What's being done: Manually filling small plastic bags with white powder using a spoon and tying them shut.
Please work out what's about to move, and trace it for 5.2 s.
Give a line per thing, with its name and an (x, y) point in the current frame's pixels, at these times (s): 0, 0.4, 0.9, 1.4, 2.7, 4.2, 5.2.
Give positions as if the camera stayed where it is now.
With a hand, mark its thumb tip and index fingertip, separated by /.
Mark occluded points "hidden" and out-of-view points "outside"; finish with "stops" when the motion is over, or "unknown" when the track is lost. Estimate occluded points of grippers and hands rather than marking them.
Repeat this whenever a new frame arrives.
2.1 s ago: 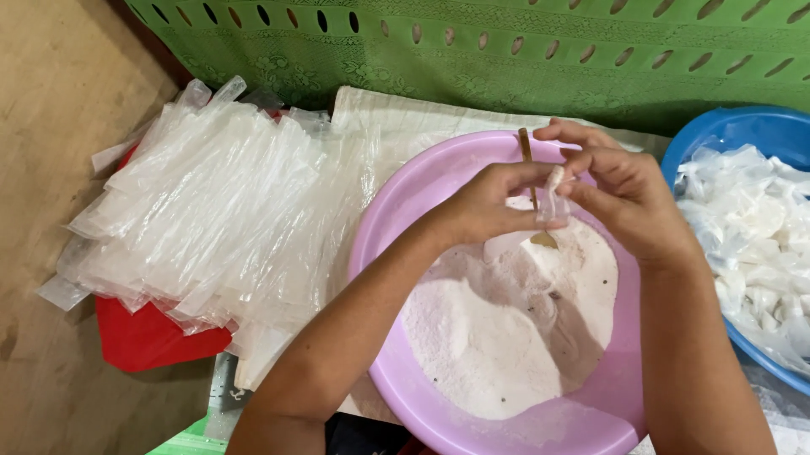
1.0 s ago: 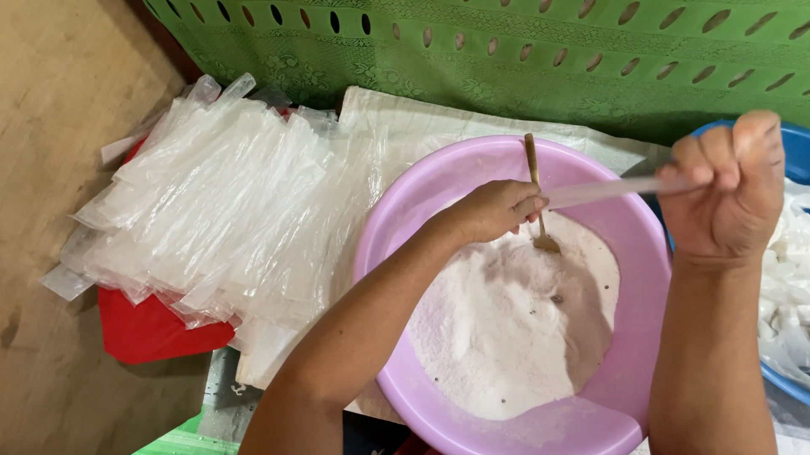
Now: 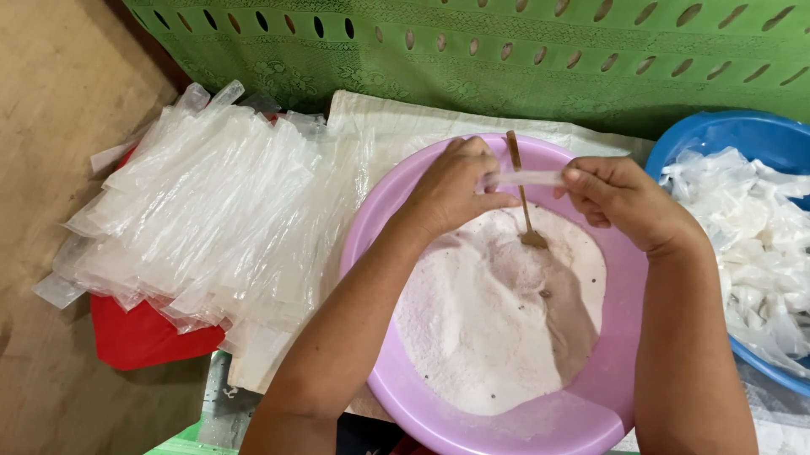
small clear plastic bag: (521, 179) (512, 186) (504, 182) (507, 152) (510, 157) (519, 166) (542, 174)
left hand: (511, 206)/(484, 195) (528, 169)/(531, 159) (513, 177)/(518, 170) (494, 162)/(504, 153) (520, 159)/(523, 167) (522, 168)/(518, 128) (534, 198)/(532, 129)
right hand: (568, 172)/(571, 200) (491, 222)/(515, 243) (519, 187)/(522, 212) (565, 143)/(546, 141) (519, 174)/(519, 169) (531, 173)/(523, 155) (558, 152)/(554, 154)

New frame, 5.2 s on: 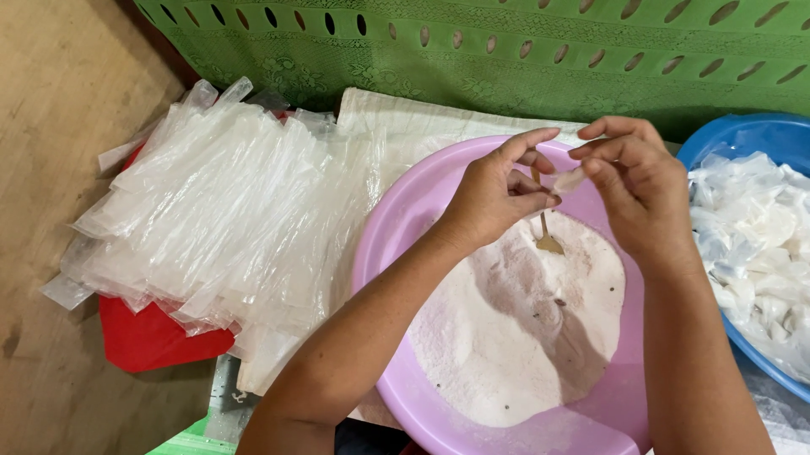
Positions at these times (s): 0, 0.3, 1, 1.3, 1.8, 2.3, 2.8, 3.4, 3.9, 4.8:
gold long-handled spoon: (542, 211) (542, 211) (542, 211) (542, 211) (542, 211) (542, 211) (554, 207) (588, 207) (564, 217) (715, 133)
small clear plastic bag: (567, 181) (622, 169) (606, 146) (602, 140) (595, 130) hidden hidden hidden hidden hidden
small clear plastic bag: hidden hidden hidden hidden hidden hidden (327, 182) (384, 127) (486, 223) (514, 224)
left hand: (557, 205)/(557, 133) (564, 203)/(554, 129) (542, 191)/(547, 161) (507, 160)/(515, 133) (342, 184)/(328, 175) (348, 161)/(346, 166) (337, 135)/(324, 132) (399, 69)/(380, 67) (517, 199)/(528, 167) (547, 221)/(563, 144)
right hand: (585, 159)/(581, 160) (715, 125)/(707, 131) (659, 146)/(642, 141) (604, 170)/(595, 186) (609, 153)/(613, 156) (692, 136)/(697, 105) (545, 147)/(548, 140) (597, 149)/(577, 158) (582, 165)/(573, 174) outside

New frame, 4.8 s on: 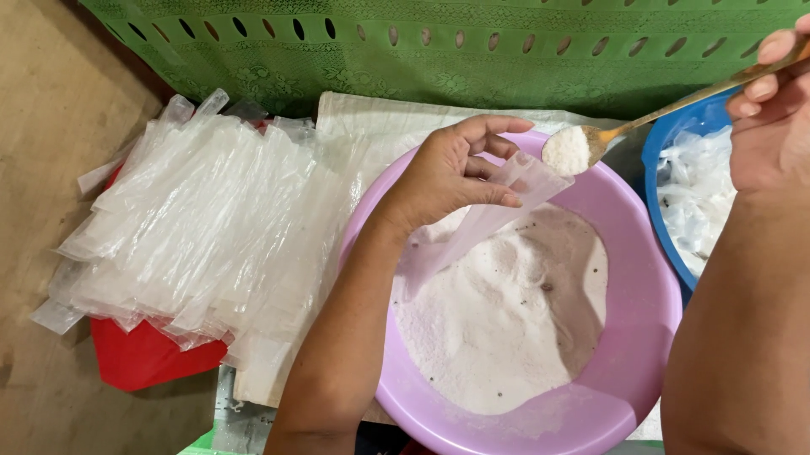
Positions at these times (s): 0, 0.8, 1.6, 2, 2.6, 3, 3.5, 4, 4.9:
gold long-handled spoon: (671, 109) (677, 115) (665, 113) (656, 112) (558, 182) (507, 219) (656, 97) (657, 121) (500, 232)
small clear plastic bag: (487, 212) (511, 171) (496, 165) (508, 163) (472, 168) (479, 173) (485, 187) (484, 185) (521, 186)
left hand: (518, 207)/(527, 130) (518, 174)/(519, 170) (510, 181)/(480, 166) (522, 185)/(513, 158) (498, 159)/(472, 161) (496, 167)/(485, 161) (499, 184)/(489, 180) (501, 178)/(495, 167) (537, 218)/(554, 177)
right hand: outside/(803, 31) outside unknown

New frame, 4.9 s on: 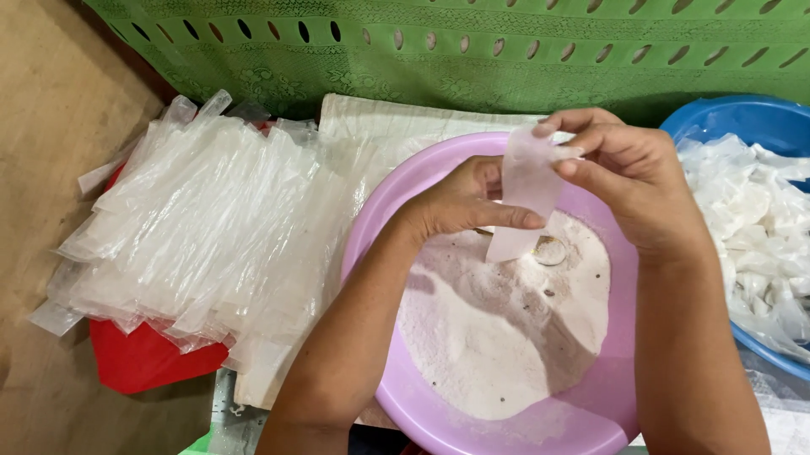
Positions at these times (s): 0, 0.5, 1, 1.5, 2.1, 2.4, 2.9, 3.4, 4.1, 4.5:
small clear plastic bag: (525, 192) (624, 129) (622, 116) (619, 156) (503, 164) (518, 181) (526, 162) (503, 141) (527, 151) (519, 158)
left hand: (541, 224)/(558, 183) (545, 194)/(549, 208) (541, 184)/(550, 187) (554, 195)/(546, 221) (514, 139)/(510, 134) (516, 185)/(517, 177) (531, 162)/(529, 152) (505, 142)/(499, 139) (527, 157)/(521, 154) (518, 154)/(510, 167)
right hand: (556, 168)/(555, 165) (710, 89)/(723, 85) (512, 149)/(494, 157) (693, 81)/(658, 126) (505, 205)/(506, 198) (523, 175)/(523, 168) (554, 136)/(546, 124) (509, 182)/(511, 163) (539, 155)/(536, 153) (533, 169)/(525, 155)

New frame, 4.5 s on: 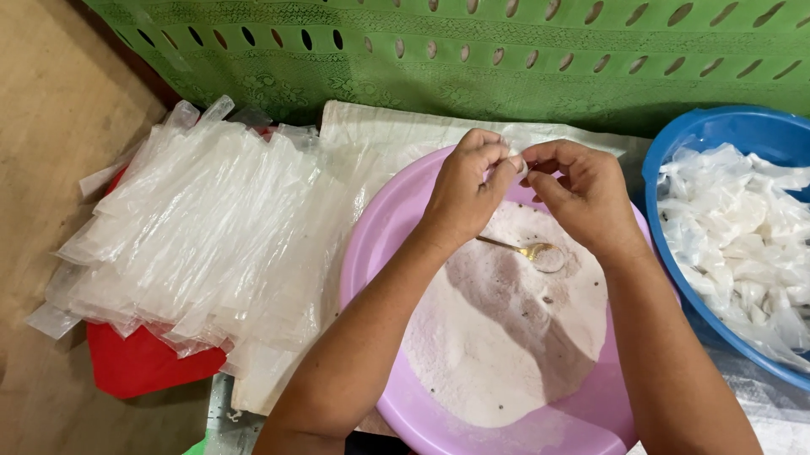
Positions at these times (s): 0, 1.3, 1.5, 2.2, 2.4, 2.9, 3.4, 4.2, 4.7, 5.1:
gold long-handled spoon: (499, 244) (499, 244) (499, 244) (476, 237) (499, 228) (524, 191) (515, 209) (558, 193) (658, 152) (653, 153)
small clear plastic bag: (518, 166) (598, 148) (712, 126) hidden hidden hidden hidden hidden hidden hidden
small clear plastic bag: hidden hidden hidden hidden hidden hidden (249, 173) (474, 207) (465, 226) (483, 209)
left hand: (516, 161)/(509, 175) (554, 194)/(537, 165) (539, 193)/(533, 173) (443, 123)/(444, 100) (297, 135)/(293, 125) (261, 155)/(251, 155) (215, 135)/(223, 130) (484, 160)/(484, 120) (496, 186)/(503, 163) (515, 182)/(526, 140)
right hand: (532, 176)/(524, 162) (663, 128)/(661, 114) (732, 125)/(735, 108) (498, 245)/(499, 245) (505, 235)/(508, 232) (521, 178)/(519, 180) (531, 160)/(522, 177) (609, 129)/(597, 135) (750, 110)/(735, 113) (736, 112)/(723, 116)

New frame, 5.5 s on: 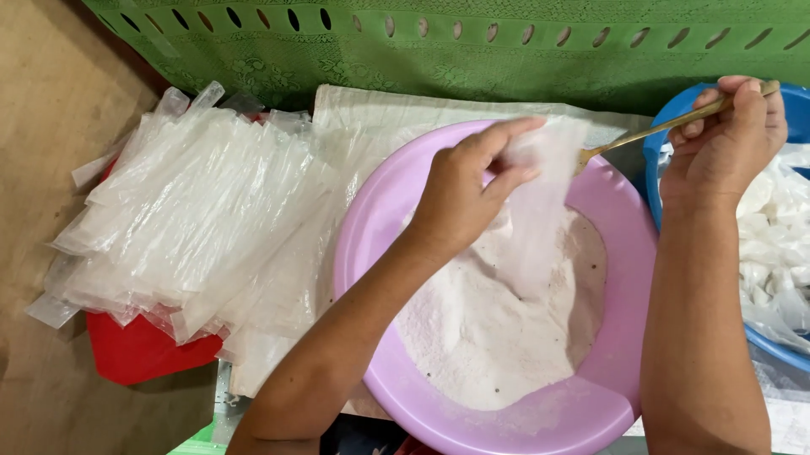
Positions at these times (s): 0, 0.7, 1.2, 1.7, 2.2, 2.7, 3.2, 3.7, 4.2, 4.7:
gold long-handled spoon: (653, 129) (665, 114) (680, 134) (679, 117) (688, 108) (689, 107) (628, 128) (527, 206) (559, 189) (638, 109)
small clear plastic bag: (538, 202) (546, 149) (519, 150) (516, 157) (483, 148) (493, 181) (490, 194) (452, 167) (460, 183) (470, 193)
left hand: (533, 173)/(540, 123) (494, 149)/(542, 111) (509, 170)/(518, 100) (489, 167)/(487, 161) (483, 143)/(493, 155) (500, 172)/(496, 174) (504, 188)/(498, 174) (469, 161)/(453, 163) (475, 184)/(476, 167) (484, 195)/(489, 171)
right hand: (741, 86)/(728, 92) (786, 80)/(765, 84) (789, 119)/(798, 134) outside/(802, 91) (804, 104)/(801, 112) (801, 107)/(801, 116) (773, 82)/(729, 88) (550, 149)/(539, 159) (598, 121)/(585, 127) (775, 74)/(745, 71)

